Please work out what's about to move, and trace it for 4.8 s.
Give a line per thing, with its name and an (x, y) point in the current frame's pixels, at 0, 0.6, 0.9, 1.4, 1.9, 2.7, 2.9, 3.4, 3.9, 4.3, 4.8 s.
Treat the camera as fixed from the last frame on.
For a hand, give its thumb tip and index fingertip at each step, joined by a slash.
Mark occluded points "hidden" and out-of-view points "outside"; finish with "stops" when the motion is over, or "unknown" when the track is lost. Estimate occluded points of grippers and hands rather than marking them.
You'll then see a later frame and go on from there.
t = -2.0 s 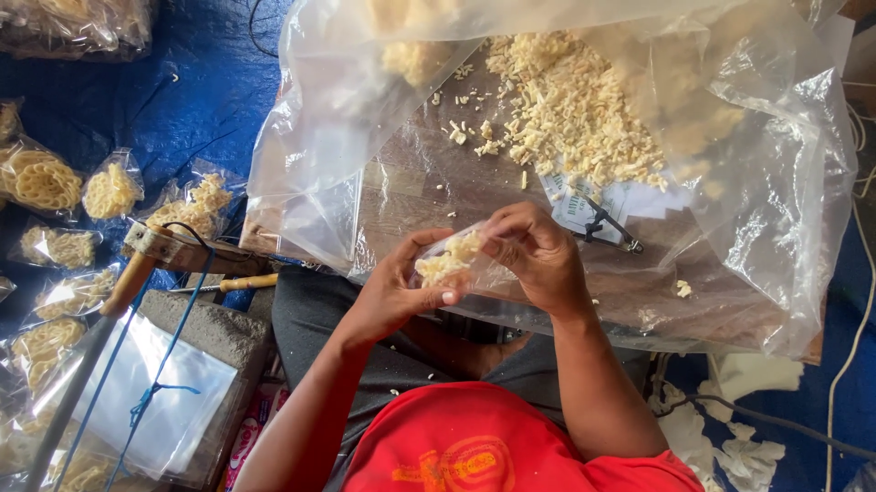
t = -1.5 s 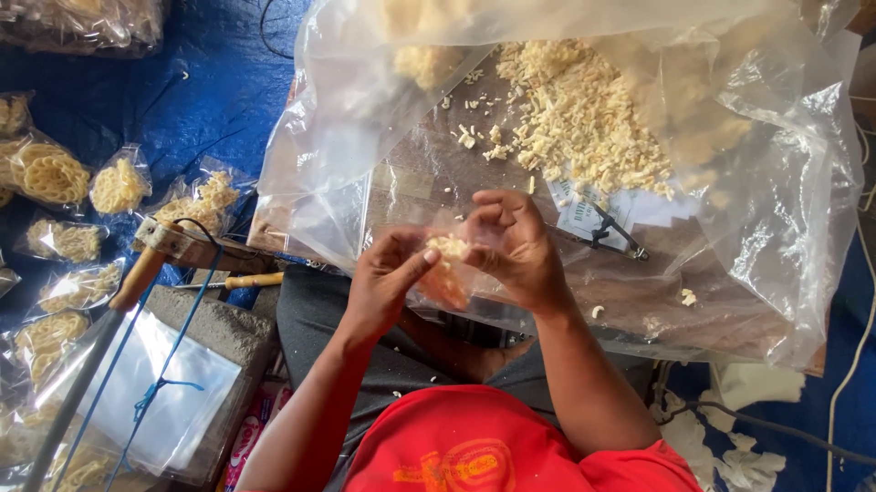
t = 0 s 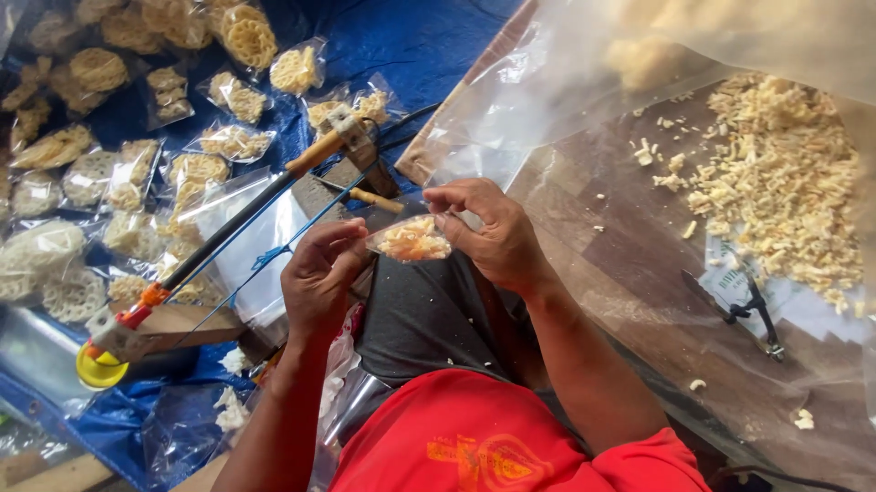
small clear plastic bag of cracker pieces: (411, 241) (329, 247) (314, 264) (304, 261) (302, 263) (296, 261) (298, 260) (358, 261) (475, 294) (470, 278) hidden
left hand: (364, 244)/(357, 229) (283, 265)/(282, 258) (233, 265)/(223, 267) (222, 261)/(212, 271) (219, 261)/(210, 272) (217, 260)/(205, 273) (217, 260)/(206, 273) (303, 268)/(300, 245) (460, 273)/(468, 267) (460, 296)/(468, 278) (446, 279)/(456, 266)
right hand: (432, 219)/(426, 195) (335, 217)/(328, 210) (291, 200)/(313, 189) (278, 193)/(306, 185) (276, 194)/(305, 187) (276, 193)/(306, 186) (277, 193)/(307, 188) (348, 204)/(374, 191) (467, 263)/(468, 256) (518, 256)/(527, 220) (504, 360)/(496, 351)

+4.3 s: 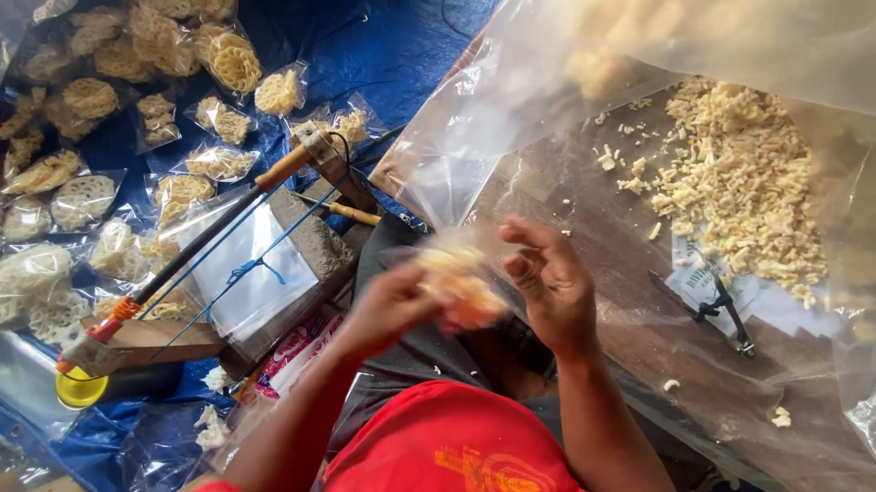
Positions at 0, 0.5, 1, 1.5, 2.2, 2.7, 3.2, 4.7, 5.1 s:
small clear plastic bag: hidden hidden hidden hidden hidden (419, 217) (536, 312) (487, 309) (487, 305)
metal tongs: (712, 309) (712, 309) (712, 309) (712, 309) (712, 309) (712, 309) (712, 309) (769, 304) (814, 173)
left hand: (447, 302)/(454, 284) (433, 287)/(443, 274) (417, 390)/(422, 368) (415, 294)/(421, 281) (413, 202)/(411, 212) (396, 209)/(380, 203) (478, 335)/(479, 333) (467, 298)/(473, 295) (464, 299)/(471, 293)
right hand: (501, 259)/(508, 225) (491, 363)/(484, 355) (750, 369)/(763, 343) (729, 338)/(762, 318) (708, 346)/(727, 331) (659, 346)/(670, 323) (594, 298)/(583, 282) (768, 319)/(823, 291) (808, 194)/(852, 161)

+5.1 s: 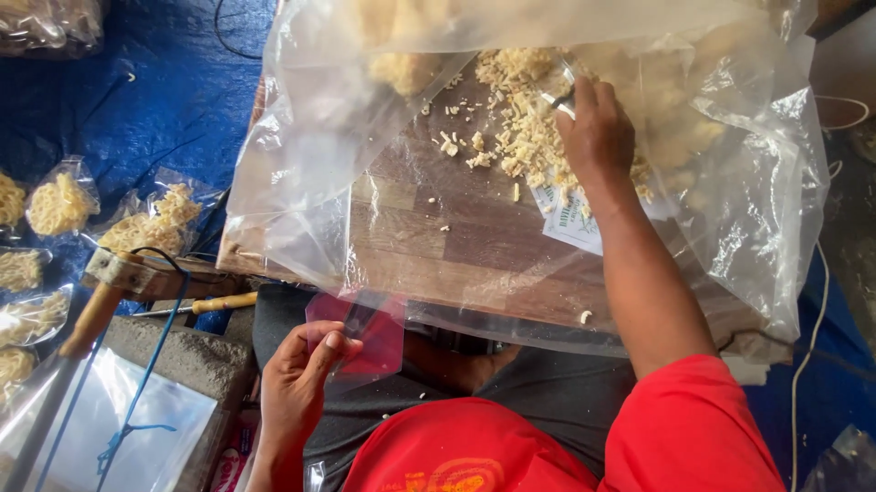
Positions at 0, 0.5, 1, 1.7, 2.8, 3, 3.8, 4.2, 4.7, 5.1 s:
small clear plastic bag: (359, 332) (395, 292) (437, 203) (477, 214) (486, 214) (484, 213) (461, 211) (459, 231) (463, 227) (404, 215)
metal tongs: (561, 93) (578, 134) (610, 188) (600, 213) (599, 180) (608, 177) (571, 187) (564, 187) (571, 147) (564, 261)
large clump of pale yellow cracker: hidden (542, 89) (566, 153) (545, 191) (545, 148) (556, 140) (516, 153) (509, 147) (515, 139) (493, 158)
left hand: (332, 340)/(339, 329) (370, 272)/(383, 284) (416, 222)/(408, 217) (466, 225)/(450, 211) (477, 232)/(467, 219) (475, 229)/(465, 218) (477, 221)/(461, 209) (448, 185)/(464, 199) (433, 195)/(449, 211) (383, 185)/(380, 186)
right hand: (565, 112)/(576, 76) (585, 161)/(603, 136) (653, 218)/(641, 181) (648, 232)/(626, 203) (658, 199)/(623, 174) (675, 195)/(633, 166) (621, 203)/(597, 177) (613, 201)/(590, 178) (605, 176)/(601, 151) (576, 286)/(568, 232)

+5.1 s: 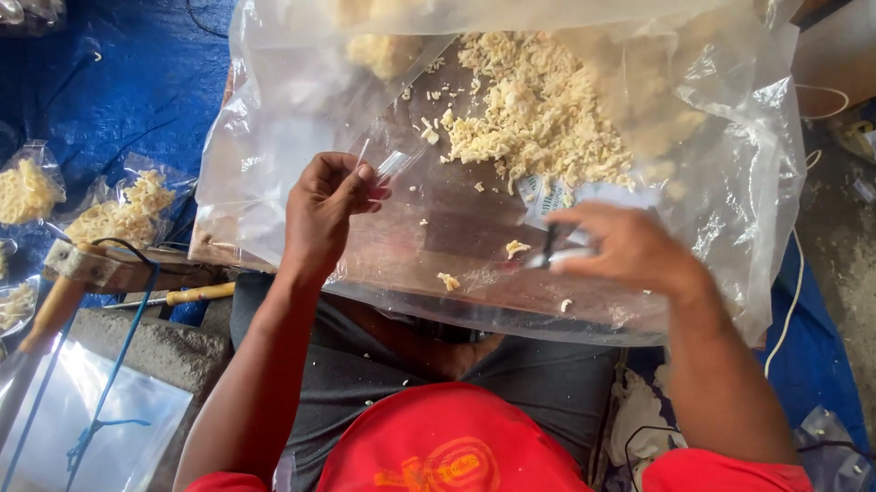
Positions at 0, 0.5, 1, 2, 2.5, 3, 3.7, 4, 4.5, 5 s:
small clear plastic bag: (386, 198) (359, 259) (435, 327) (374, 329) (454, 280) (472, 253) (399, 224) (399, 217) (399, 206) (405, 197)
metal tongs: (547, 246) (511, 321) (624, 215) (534, 275) (520, 227) (545, 198) (548, 194) (520, 158) (514, 137) (523, 137)
left hand: (364, 166)/(360, 168) (347, 240)/(347, 239) (431, 257)/(461, 285) (343, 281)/(356, 285) (452, 278)/(436, 259) (444, 263)/(443, 277) (385, 240)/(381, 240) (386, 231)/(384, 235) (375, 218)/(383, 228) (378, 210)/(370, 206)
right hand: (560, 270)/(552, 216) (524, 343)/(516, 300) (619, 265)/(657, 226) (540, 299)/(555, 251) (498, 277)/(512, 226) (512, 238)/(517, 214) (549, 214)/(573, 168) (524, 179)/(531, 139) (529, 166)/(527, 120) (536, 155)/(543, 123)

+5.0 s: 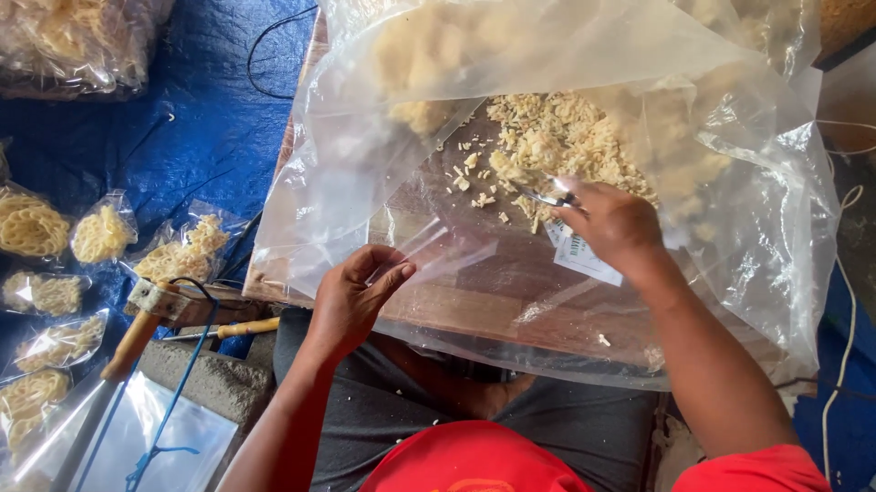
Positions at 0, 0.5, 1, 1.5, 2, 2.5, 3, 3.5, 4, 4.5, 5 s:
small clear plastic bag: (438, 256) (461, 252) (472, 265) (490, 279) (501, 298) (491, 300) (467, 325) (479, 321) (475, 336) (472, 259) (485, 255)
metal tongs: (547, 194) (603, 250) (589, 257) (590, 265) (565, 290) (561, 291) (608, 201) (565, 203) (584, 181) (598, 172) (606, 225)
left hand: (414, 269)/(406, 264) (436, 267)/(427, 255) (444, 279)/(433, 266) (458, 291)/(445, 278) (495, 327)/(477, 310) (495, 327)/(498, 293) (435, 274)/(456, 271) (478, 324)/(468, 270) (475, 360)/(475, 317) (476, 294)/(468, 232) (475, 284)/(472, 226)
right hand: (560, 210)/(566, 182) (647, 269)/(627, 237) (626, 273)/(612, 248) (630, 278)/(614, 250) (601, 295)/(575, 272) (607, 305)/(581, 279) (612, 220)/(631, 178) (571, 246)/(584, 185) (575, 204)/(603, 167) (604, 188)/(615, 167) (651, 249)/(631, 210)

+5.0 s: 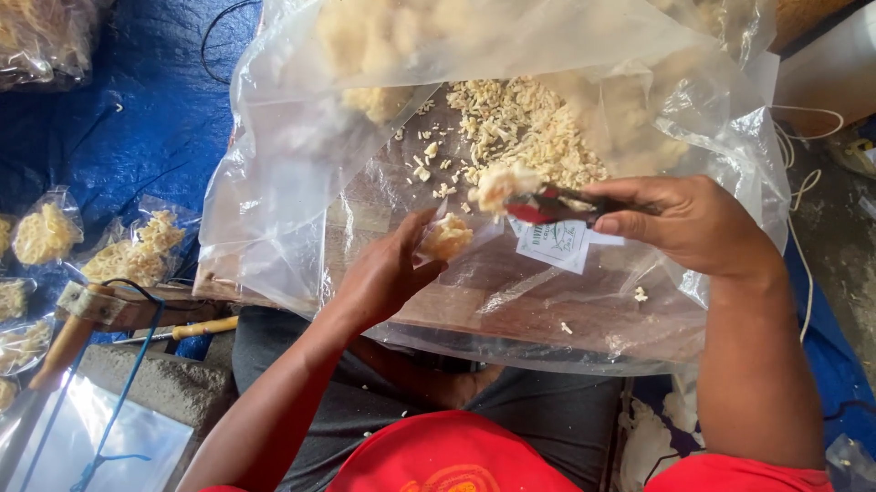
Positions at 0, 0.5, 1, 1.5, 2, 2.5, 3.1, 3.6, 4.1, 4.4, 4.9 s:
small clear plastic bag: (448, 239) (467, 268) (404, 308) (407, 265) (453, 241) (398, 274) (386, 270) (393, 243) (425, 220) (451, 222) (452, 238)
metal tongs: (564, 206) (542, 256) (584, 202) (570, 199) (577, 203) (453, 174) (554, 128) (511, 121) (549, 140) (547, 201) (571, 186)
left hand: (439, 269)/(433, 210) (459, 300)/(460, 244) (380, 294)/(395, 263) (429, 304)/(405, 237) (443, 281)/(445, 211) (405, 317)/(394, 248) (403, 311)/(384, 249) (410, 278)/(385, 211) (416, 256)/(407, 188) (434, 255)/(437, 194) (435, 281)/(431, 216)
right hand: (607, 229)/(589, 191) (579, 267)/(559, 245) (605, 232)/(617, 176) (575, 213)/(583, 186) (613, 234)/(597, 184) (448, 192)/(455, 147) (556, 159)/(582, 119) (512, 142)/(529, 115) (582, 164)/(575, 129) (575, 222)/(561, 181) (590, 211)/(591, 171)

